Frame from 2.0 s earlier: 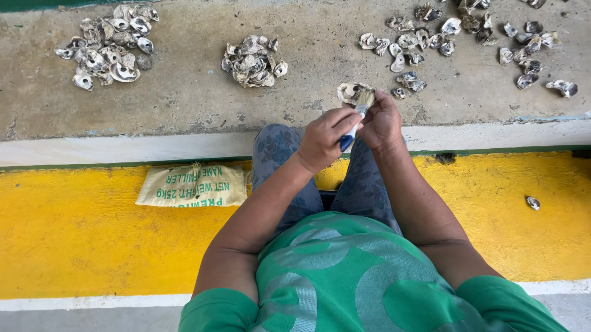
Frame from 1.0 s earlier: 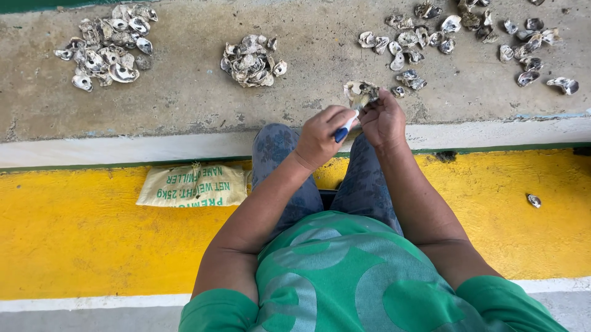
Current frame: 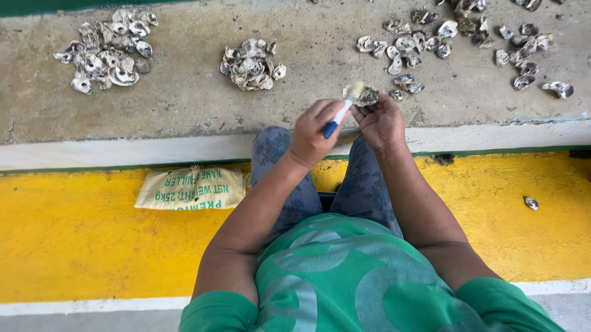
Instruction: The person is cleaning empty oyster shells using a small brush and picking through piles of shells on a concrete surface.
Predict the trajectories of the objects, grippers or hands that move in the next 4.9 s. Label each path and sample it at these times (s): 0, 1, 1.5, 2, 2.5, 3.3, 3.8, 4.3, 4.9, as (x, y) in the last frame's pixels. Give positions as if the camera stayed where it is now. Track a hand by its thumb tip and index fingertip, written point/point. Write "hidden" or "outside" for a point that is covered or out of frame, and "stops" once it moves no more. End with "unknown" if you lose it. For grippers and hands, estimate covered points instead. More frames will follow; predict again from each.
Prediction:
small blue and white brush: (342, 111) (322, 101) (321, 98) (325, 110) (333, 117) (332, 109) (319, 100) (335, 116) (318, 104)
oval white oyster shell: (362, 96) (361, 94) (362, 93) (352, 96) (356, 96) (351, 100) stops
left hand: (349, 114)/(344, 103) (329, 105)/(323, 93) (327, 100)/(322, 90) (333, 111)/(330, 104) (339, 123)/(334, 111) (340, 114)/(336, 104) (326, 101)/(323, 95) (344, 120)/(341, 110) (326, 108)/(323, 100)
right hand: (382, 96)/(368, 95) (383, 91)/(367, 89) (381, 95)/(375, 93) (366, 101)/(356, 88) (369, 96)/(364, 86) (360, 106)/(358, 91) (353, 110)/(357, 85) (350, 110)/(356, 85) (351, 113)/(355, 90)

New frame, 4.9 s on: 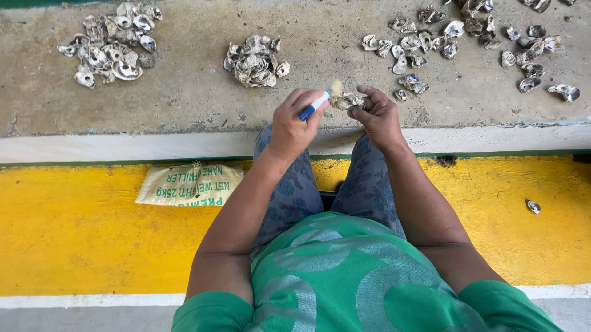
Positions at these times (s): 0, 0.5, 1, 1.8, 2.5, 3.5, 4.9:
small blue and white brush: (319, 101) (334, 111) (314, 100) (326, 112) (317, 109) (335, 110) (313, 103)
oval white oyster shell: (349, 101) (349, 101) (351, 102) (353, 102) (357, 94) (356, 92) (348, 86)
left hand: (328, 105)/(324, 97) (340, 117)/(337, 107) (320, 102)/(318, 95) (329, 114)/(329, 102) (326, 111)/(320, 104) (339, 110)/(335, 101) (322, 104)/(320, 97)
right hand: (352, 111)/(357, 88) (358, 107)/(359, 86) (361, 105)/(366, 84) (365, 100)/(368, 82) (369, 92)/(368, 78) stops

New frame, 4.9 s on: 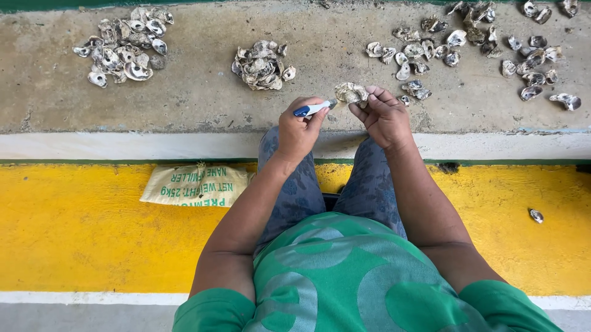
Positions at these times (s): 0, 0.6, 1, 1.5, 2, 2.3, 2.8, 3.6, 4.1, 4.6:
small blue and white brush: (317, 108) (309, 100) (323, 103) (340, 122) (334, 116) (327, 112) (342, 126) (331, 123) (326, 121) (339, 130)
left hand: (326, 109)/(324, 103) (316, 102)/(312, 94) (328, 105)/(323, 96) (348, 127)/(347, 117) (340, 119)/(339, 109) (332, 116)/(334, 107) (347, 131)/(347, 123) (335, 128)/(336, 119) (331, 127)/(331, 117) (342, 136)/(343, 127)
right hand: (373, 96)/(369, 90) (361, 105)/(363, 89) (354, 111)/(366, 86) (355, 112)/(365, 86) (351, 113)/(366, 83) (353, 113)/(370, 81) (356, 112)/(371, 80) (361, 113)/(376, 84) stops

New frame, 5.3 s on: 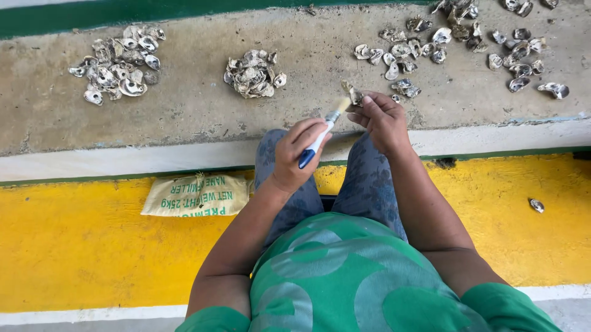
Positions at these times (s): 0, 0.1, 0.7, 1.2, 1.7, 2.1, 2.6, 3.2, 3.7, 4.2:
small blue and white brush: (324, 133) (331, 131) (325, 108) (317, 97) (328, 87) (334, 105) (305, 81) (301, 70) (308, 75) (342, 102)
oval white oyster shell: (353, 94) (349, 94) (347, 77) (353, 72) (356, 72) (357, 65) (367, 68) (349, 74) (354, 68) (354, 71)
left hand: (330, 136)/(326, 125) (339, 135)/(334, 124) (331, 113)/(324, 105) (323, 100)/(321, 96) (337, 94)/(333, 81) (342, 112)/(337, 99) (312, 83)/(307, 73) (306, 70)/(303, 66) (317, 79)/(310, 67) (349, 109)/(348, 95)
right hand: (365, 102)/(360, 95) (369, 96)/(359, 97) (367, 83)/(355, 94) (374, 81)/(360, 90) (376, 77)/(365, 85) (378, 72)/(364, 86) (386, 70)/(376, 77) (368, 79)/(356, 91) (362, 92)/(362, 84) (358, 91)/(365, 67)

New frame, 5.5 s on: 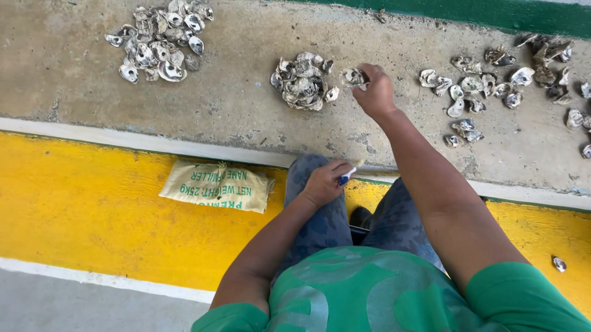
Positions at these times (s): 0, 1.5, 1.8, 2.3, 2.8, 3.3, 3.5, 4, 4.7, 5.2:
small blue and white brush: (349, 173) (343, 173) (342, 172) (342, 172) (365, 144) (385, 152) (381, 150) (395, 157) (404, 169) (378, 149)
oval white oyster shell: (354, 78) (331, 75) stops
round grey oyster shell: (475, 104) (475, 104) (475, 104) (456, 100) (407, 123) (401, 136) (402, 140) (407, 136) (416, 132) (417, 133)
left hand: (353, 176)/(353, 168) (345, 178)/(344, 168) (345, 176)/(345, 166) (345, 179)/(345, 169) (370, 148)/(371, 139) (387, 154)/(386, 145) (390, 153)/(387, 142) (398, 159)/(396, 147) (402, 172)/(404, 163) (390, 153)/(385, 144)
right hand: (354, 87)/(361, 66) (480, 140)/(484, 134) (468, 118)/(480, 107) (451, 110)/(472, 101) (422, 126)/(416, 115) (415, 141)/(409, 124) (414, 140)/(408, 124) (421, 139)/(416, 123) (436, 129)/(423, 125) (432, 133)/(427, 123)

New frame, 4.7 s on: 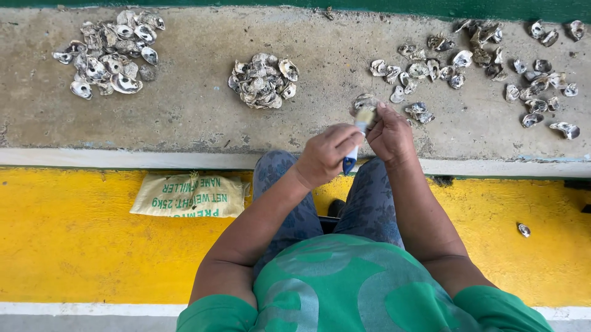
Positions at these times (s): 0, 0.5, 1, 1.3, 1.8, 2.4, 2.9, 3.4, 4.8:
small blue and white brush: (356, 139) (330, 123) (352, 130) (351, 128) (330, 114) (332, 123) (340, 125) (350, 138) (360, 139)
left hand: (355, 143)/(355, 133) (341, 126)/(335, 117) (353, 130)/(349, 121) (354, 130)/(351, 117) (336, 123)/(335, 113) (339, 127)/(336, 116) (348, 129)/(345, 117) (358, 140)/(357, 128) (364, 145)/(364, 131)
right hand: (384, 104)/(373, 102) (382, 108)/(376, 100) (378, 111)/(374, 97) (375, 111)/(371, 98) (383, 112)/(378, 98) (388, 109)/(377, 93) (383, 103)/(360, 104) (384, 104)/(362, 103) (388, 106)/(368, 98)

